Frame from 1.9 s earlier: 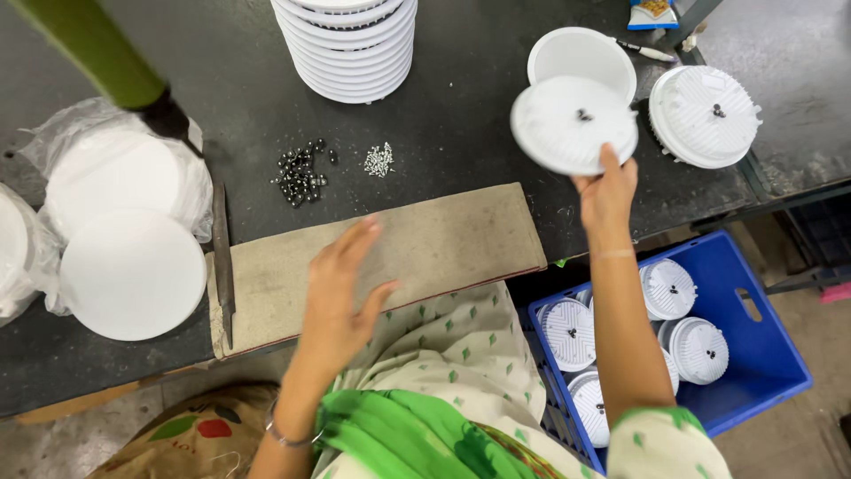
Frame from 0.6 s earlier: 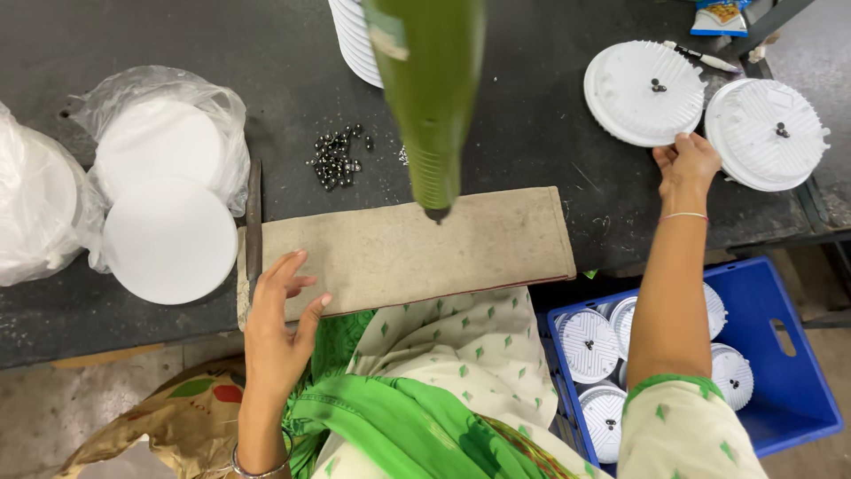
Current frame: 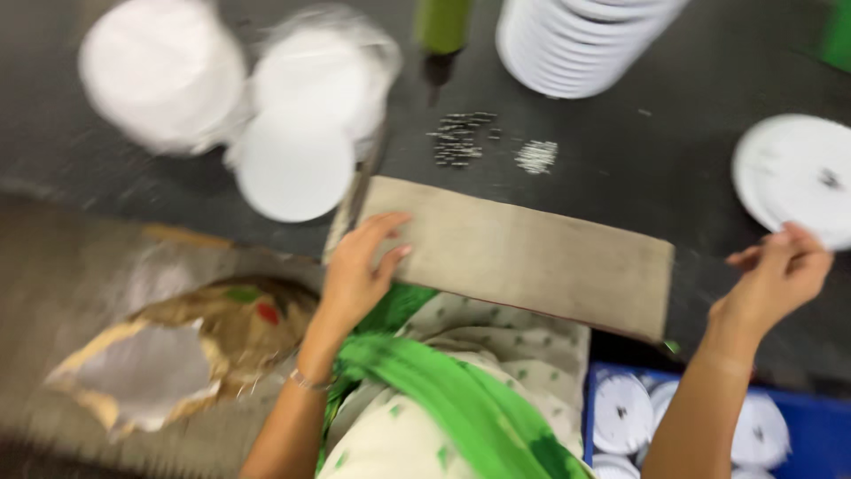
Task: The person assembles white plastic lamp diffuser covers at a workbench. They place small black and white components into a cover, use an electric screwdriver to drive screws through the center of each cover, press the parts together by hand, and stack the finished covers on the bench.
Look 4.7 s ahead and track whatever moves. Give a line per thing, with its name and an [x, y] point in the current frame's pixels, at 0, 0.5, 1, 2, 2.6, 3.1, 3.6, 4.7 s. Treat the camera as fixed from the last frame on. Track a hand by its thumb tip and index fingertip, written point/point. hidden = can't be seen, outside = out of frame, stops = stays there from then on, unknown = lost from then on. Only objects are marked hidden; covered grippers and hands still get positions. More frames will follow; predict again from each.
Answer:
smooth white diffuser disc: [294, 165] [299, 159] [317, 124] [302, 76] [304, 75] [303, 97] stops
white ribbed lamp housing with metal inner plate: hidden outside outside outside [710, 119] [522, 261] [492, 242] [485, 229]
green electric screwdriver: [444, 29] [444, 29] [444, 29] [444, 29] [444, 29] [444, 29] [444, 29] [616, 159]
left hand: [400, 249]/[401, 213] [293, 176]/[210, 161] [277, 139]/[247, 130] [332, 119]/[282, 93] [330, 121]/[278, 93] [441, 266]/[408, 204] [479, 308]/[452, 216] [491, 295]/[448, 211]
right hand: [779, 240]/[786, 233] [612, 230]/[612, 226] [609, 217]/[607, 213] outside [796, 177]/[792, 149] [573, 305]/[560, 292] [575, 265]/[608, 184] [523, 171]/[538, 180]

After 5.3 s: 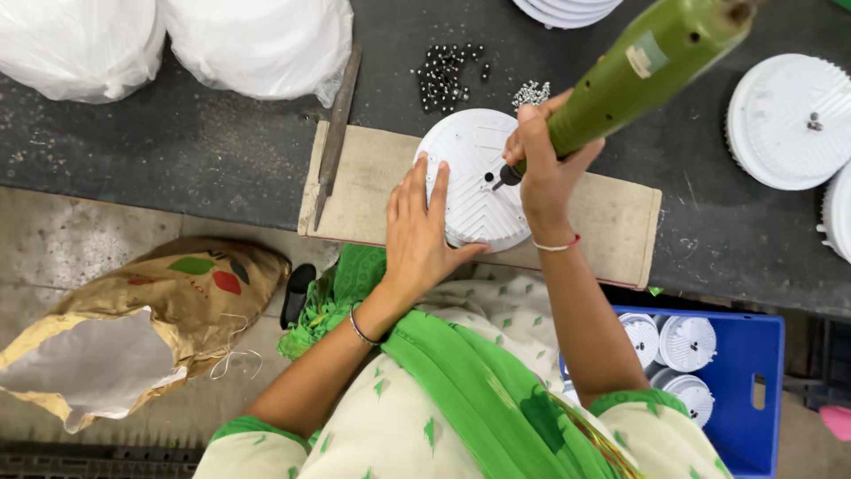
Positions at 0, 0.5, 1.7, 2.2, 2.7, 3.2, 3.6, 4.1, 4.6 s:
green electric screwdriver: [625, 80] [629, 87] [657, 45] [805, 136] [775, 164] [750, 149] [749, 154] [730, 150] [711, 140]
left hand: [485, 248]/[440, 160] [486, 250]/[441, 163] [481, 233]/[437, 159] [454, 74]/[458, 74] [456, 79]/[457, 83] [492, 187]/[494, 184] [489, 193]/[490, 189] [485, 195]/[491, 192] [466, 217]/[496, 189]
right hand: [527, 107]/[540, 119] [523, 115]/[538, 123] [582, 81]/[583, 90] [764, 109]/[768, 126] [689, 170]/[698, 186] [664, 160]/[669, 185] [662, 163]/[666, 190] [644, 164]/[651, 187] [623, 157]/[633, 175]

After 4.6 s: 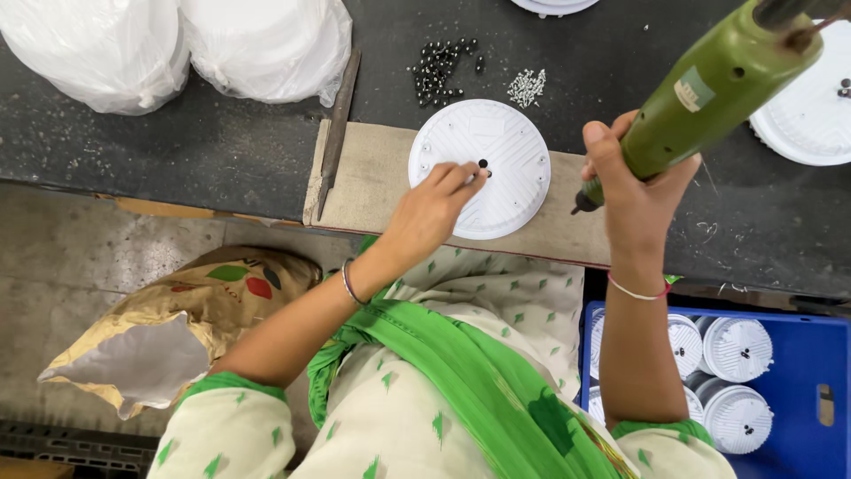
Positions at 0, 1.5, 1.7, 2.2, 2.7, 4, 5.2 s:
green electric screwdriver: [689, 104] [638, 84] [634, 83] [637, 86] [634, 88] [606, 71] [606, 61]
left hand: [455, 203]/[482, 173] [481, 182]/[484, 164] [482, 184]/[486, 168] [473, 181]/[483, 164] [477, 181]/[480, 168] [471, 197]/[475, 167] [492, 208]/[442, 126]
right hand: [593, 126]/[605, 144] [546, 100]/[561, 108] [544, 102]/[558, 116] [547, 105]/[561, 117] [543, 108]/[555, 122] [508, 86]/[527, 92] [506, 82]/[524, 81]

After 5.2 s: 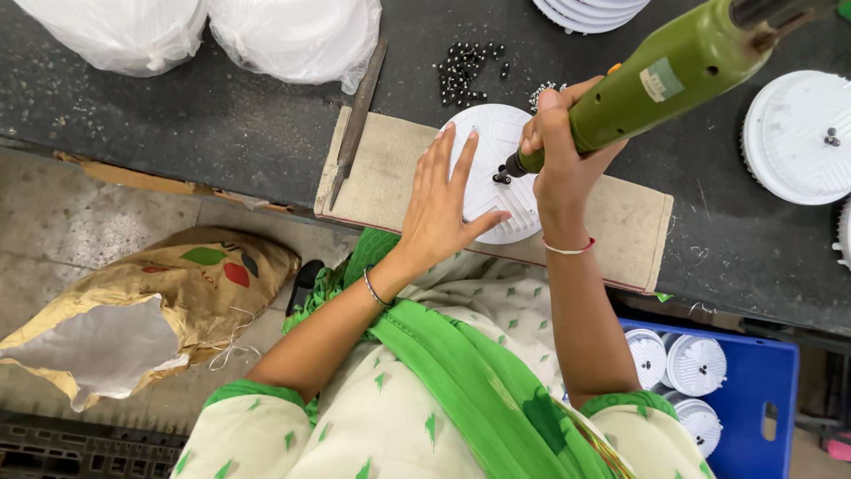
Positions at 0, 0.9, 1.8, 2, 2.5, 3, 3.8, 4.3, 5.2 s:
smooth white diffuser disc: [285, 16] [285, 16] [285, 16] [285, 16] [285, 16] [285, 16] [285, 16] [285, 16] outside
white ribbed lamp housing with metal inner plate: [495, 174] [496, 174] [497, 169] [498, 170] [499, 173] [495, 190] [508, 181] [510, 178] [513, 184]
green electric screwdriver: [645, 90] [658, 87] [649, 84] [665, 79] [669, 12] stops
left hand: [507, 218]/[470, 131] [508, 216]/[471, 129] [509, 214]/[471, 127] [509, 213]/[471, 125] [430, 242]/[428, 240] [469, 229]/[469, 207] [445, 213]/[457, 202] [299, 30]/outside outside
right hand: [549, 98]/[566, 99] [559, 99]/[581, 95] [555, 96]/[569, 108] [566, 92]/[582, 97] [587, 117]/[572, 122] [611, 166]/[587, 172] [571, 201]/[558, 203] [592, 204]/[586, 195] [552, 228]/[545, 215]

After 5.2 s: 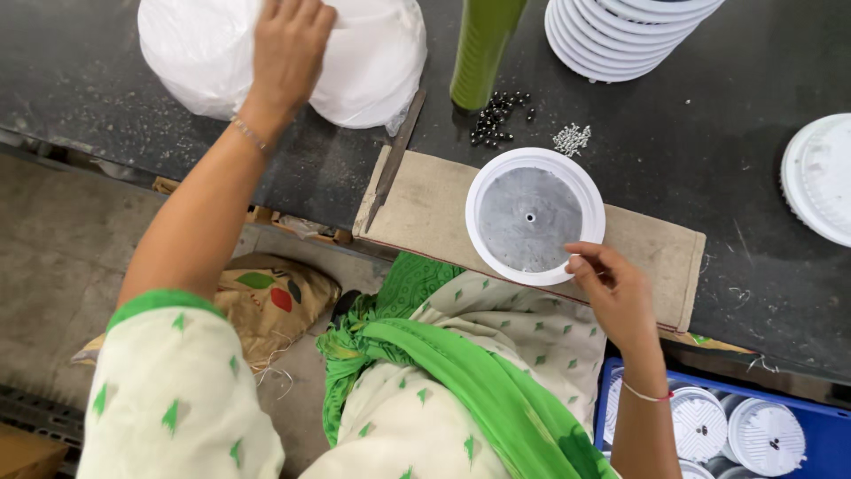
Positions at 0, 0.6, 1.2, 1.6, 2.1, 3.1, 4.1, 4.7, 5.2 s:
smooth white diffuser disc: [359, 48] [427, 176] [560, 285] [532, 265] [532, 272] [528, 261] [541, 215] [544, 212] [538, 218]
white ribbed lamp housing with metal inner plate: [535, 217] [555, 201] [555, 201] [555, 201] [555, 201] [555, 201] [548, 211] [554, 205] [546, 216]
left hand: [319, 27]/[324, 18] [361, 206]/[371, 204] [516, 267]/[523, 237] [461, 258]/[467, 239] [452, 264]/[462, 237] [464, 245]/[462, 222] [488, 211]/[488, 178] [487, 230]/[495, 188] [499, 204]/[480, 183]
right hand: [576, 263]/[570, 250] [538, 241]/[508, 229] [602, 293]/[590, 260] [578, 309]/[578, 267] [577, 314]/[585, 289] [588, 278]/[597, 261] [587, 228]/[596, 210] [581, 241]/[591, 217] [591, 246]/[601, 221]

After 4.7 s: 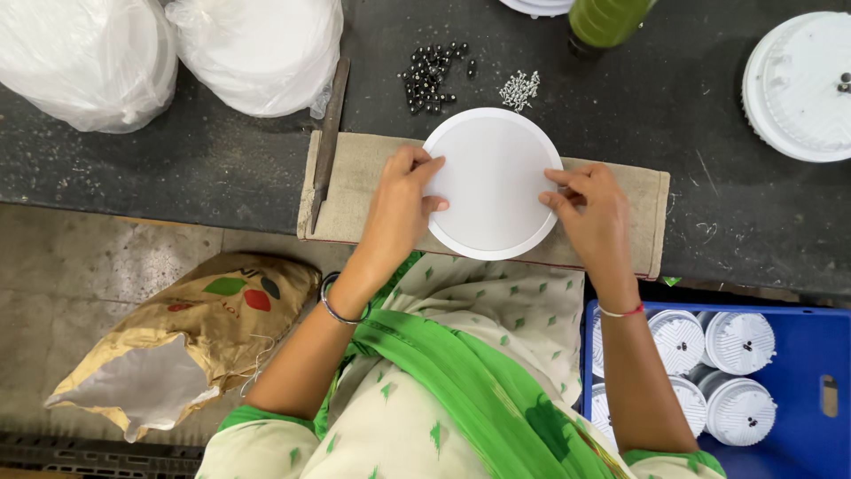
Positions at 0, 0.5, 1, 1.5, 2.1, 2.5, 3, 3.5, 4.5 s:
smooth white diffuser disc: [492, 182] [488, 182] [486, 220] [475, 254] [477, 269] [477, 270] [472, 219] [459, 203] [506, 253]
white ribbed lamp housing with metal inner plate: [492, 184] [492, 195] [481, 248] [423, 287] [403, 276] [399, 278] [447, 229] [461, 201] hidden
left hand: [442, 203]/[442, 157] [452, 172]/[429, 152] [457, 223]/[418, 175] [451, 263]/[465, 240] [455, 273]/[464, 255] [454, 272]/[464, 254] [443, 233]/[443, 208] [442, 207]/[438, 182] [494, 256]/[508, 237]
right hand: [541, 198]/[548, 172] [552, 202]/[560, 173] [538, 218]/[564, 165] [505, 245]/[499, 209] [493, 259]/[494, 230] [491, 258]/[492, 229] [479, 237]/[561, 167] [486, 213]/[524, 178] [546, 99]/[546, 92]

